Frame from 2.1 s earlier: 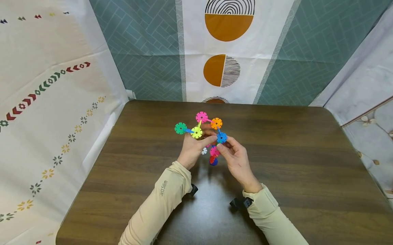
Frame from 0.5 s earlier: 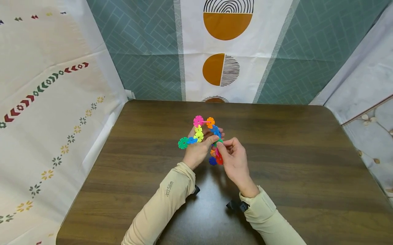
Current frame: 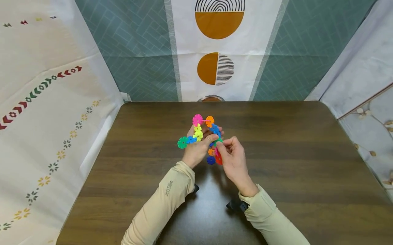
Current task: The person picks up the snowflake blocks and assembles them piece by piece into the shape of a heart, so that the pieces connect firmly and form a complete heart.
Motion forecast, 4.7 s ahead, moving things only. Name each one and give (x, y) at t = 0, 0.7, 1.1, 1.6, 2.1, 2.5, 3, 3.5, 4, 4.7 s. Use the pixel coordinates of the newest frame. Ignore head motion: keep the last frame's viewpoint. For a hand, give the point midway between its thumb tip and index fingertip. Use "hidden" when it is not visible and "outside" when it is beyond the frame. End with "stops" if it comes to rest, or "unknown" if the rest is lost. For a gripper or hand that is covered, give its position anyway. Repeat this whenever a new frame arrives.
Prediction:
multicolored snowflake block chain: (201, 131) (187, 119) (194, 125) (197, 128) (211, 124) (202, 129) (201, 130) (194, 126) (192, 124) (187, 121)
short green, pink and red snowflake block section: (217, 153) (215, 163) (221, 146) (222, 147) (229, 143) (235, 139) (230, 143) (224, 132) (219, 126) hidden
left hand: (216, 130) (206, 117) (212, 125) (216, 129) (198, 125) (196, 122) (196, 124) (187, 119) (183, 116) (181, 117)
right hand: (217, 145) (214, 152) (217, 140) (220, 140) (233, 133) (226, 136) (229, 132) (226, 143) (209, 163) (210, 162)

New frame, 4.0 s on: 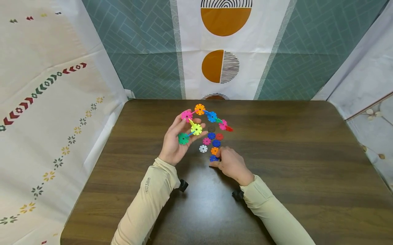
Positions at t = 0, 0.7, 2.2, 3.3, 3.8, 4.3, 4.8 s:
multicolored snowflake block chain: (196, 123) (191, 120) (197, 129) (199, 136) stops
short green, pink and red snowflake block section: (223, 125) hidden hidden (173, 158) stops
dark blue snowflake block: (214, 159) (214, 159) (221, 131) (224, 145) (225, 146) stops
left hand: (187, 115) (186, 115) (200, 118) (209, 126) (210, 127) stops
right hand: (212, 162) (213, 161) (220, 137) (216, 142) stops

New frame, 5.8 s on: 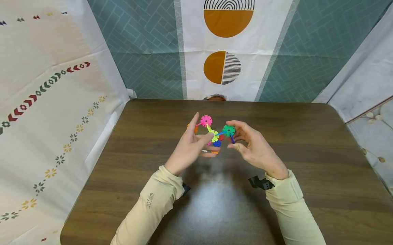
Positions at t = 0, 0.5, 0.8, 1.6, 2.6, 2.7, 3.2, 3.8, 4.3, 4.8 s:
multicolored snowflake block chain: (211, 130) (212, 132) (206, 139) (214, 159) (194, 150) (194, 151) (193, 149) (192, 150) (194, 151) (195, 153)
short green, pink and red snowflake block section: (182, 160) (188, 162) (188, 176) (235, 197) (208, 195) (207, 194) (206, 192) (205, 193) (206, 195) (205, 196)
dark blue snowflake block: (233, 139) (237, 139) (231, 143) (223, 139) (209, 131) (208, 131) (206, 129) (207, 130) (208, 132) (210, 133)
orange snowflake block: (215, 150) (215, 150) (215, 150) hidden (214, 152) (214, 153) (217, 151) (220, 132) stops
left hand: (205, 123) (182, 115) (196, 123) (216, 145) (203, 129) (203, 129) (201, 128) (202, 128) (204, 130) (206, 132)
right hand: (226, 135) (230, 136) (225, 141) (218, 142) (212, 150) (212, 151) (212, 152) (218, 130) stops

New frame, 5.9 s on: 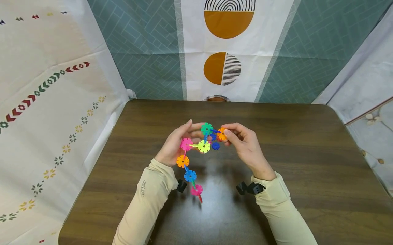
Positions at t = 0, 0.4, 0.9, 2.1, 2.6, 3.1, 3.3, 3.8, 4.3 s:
multicolored snowflake block chain: (195, 146) (189, 135) (181, 141) (176, 138) (173, 137) (173, 137) (173, 137) (175, 139) (177, 139)
short green, pink and red snowflake block section: (196, 191) (177, 182) (177, 188) (175, 185) (176, 184) (175, 185) (176, 186) (176, 187) (179, 186)
dark blue snowflake block: (215, 132) (214, 128) (205, 133) (200, 129) (195, 126) (195, 126) (197, 126) stops
orange snowflake block: (222, 134) (219, 135) (213, 140) (207, 133) (203, 130) (203, 131) (205, 131) stops
dark blue snowflake block: (216, 146) (216, 146) hidden (215, 146) (215, 134) stops
left hand: (198, 124) (204, 131) (209, 133) (204, 130) (201, 127) (201, 128) (202, 128) (204, 129) (205, 129)
right hand: (222, 130) (219, 131) (213, 136) (212, 146) (213, 135) (212, 137) stops

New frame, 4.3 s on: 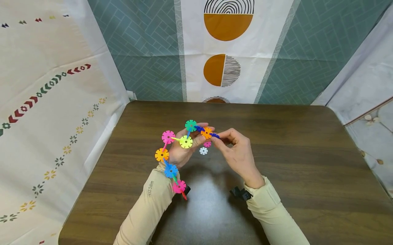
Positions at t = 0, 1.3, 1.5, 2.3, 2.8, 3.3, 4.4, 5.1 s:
multicolored snowflake block chain: (177, 140) (171, 134) (170, 133) (171, 134) (173, 136) (174, 135) (165, 138) (163, 138)
short green, pink and red snowflake block section: (179, 186) (174, 182) (174, 181) (175, 181) (179, 184) (180, 184) (178, 180) (178, 181)
dark blue snowflake block: (199, 129) (192, 125) (191, 124) (191, 125) (194, 126) (194, 123) (185, 125) (184, 126)
orange snowflake block: (207, 133) (198, 129) (197, 128) (198, 128) (200, 129) (202, 127) (193, 128) (191, 129)
dark blue snowflake block: (215, 135) (206, 133) (205, 132) (206, 132) (208, 133) (210, 131) (201, 131) (198, 131)
red snowflake block: hidden (220, 140) (220, 137) (214, 137) (215, 136) (215, 135) (207, 135) (205, 135)
left hand: (205, 129) (199, 127) (197, 126) (199, 125) (201, 127) (202, 125) (204, 128) (205, 132)
right hand: (212, 140) (217, 141) (216, 139) (212, 135) (213, 135) (214, 134) (211, 139) (203, 150)

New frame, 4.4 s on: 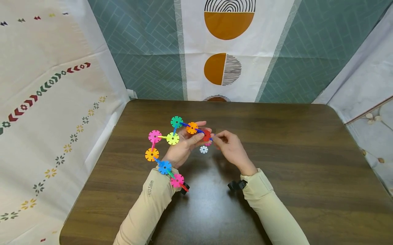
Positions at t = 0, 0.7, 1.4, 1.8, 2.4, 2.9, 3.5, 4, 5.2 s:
dark blue snowflake block: (185, 125) (183, 126) (182, 126) (182, 125) (182, 124) (183, 124) (184, 126) (185, 123) (177, 124)
orange snowflake block: (192, 128) (190, 129) (190, 128) (189, 127) (190, 127) (191, 127) (192, 128) (193, 126) (184, 126)
dark blue snowflake block: (200, 131) (198, 131) (198, 130) (197, 130) (198, 129) (199, 129) (200, 131) (202, 128) (192, 128)
red snowflake block: (206, 135) (205, 135) (204, 134) (204, 133) (205, 132) (206, 133) (207, 133) (208, 131) (199, 132)
white snowflake block: (204, 150) (204, 150) (202, 149) (204, 150) (216, 137) (215, 137) (215, 136) (216, 133) (208, 135)
right hand: (211, 139) (203, 150) (201, 148) (203, 150) (216, 139) (215, 140) (213, 140) (214, 137) (207, 148)

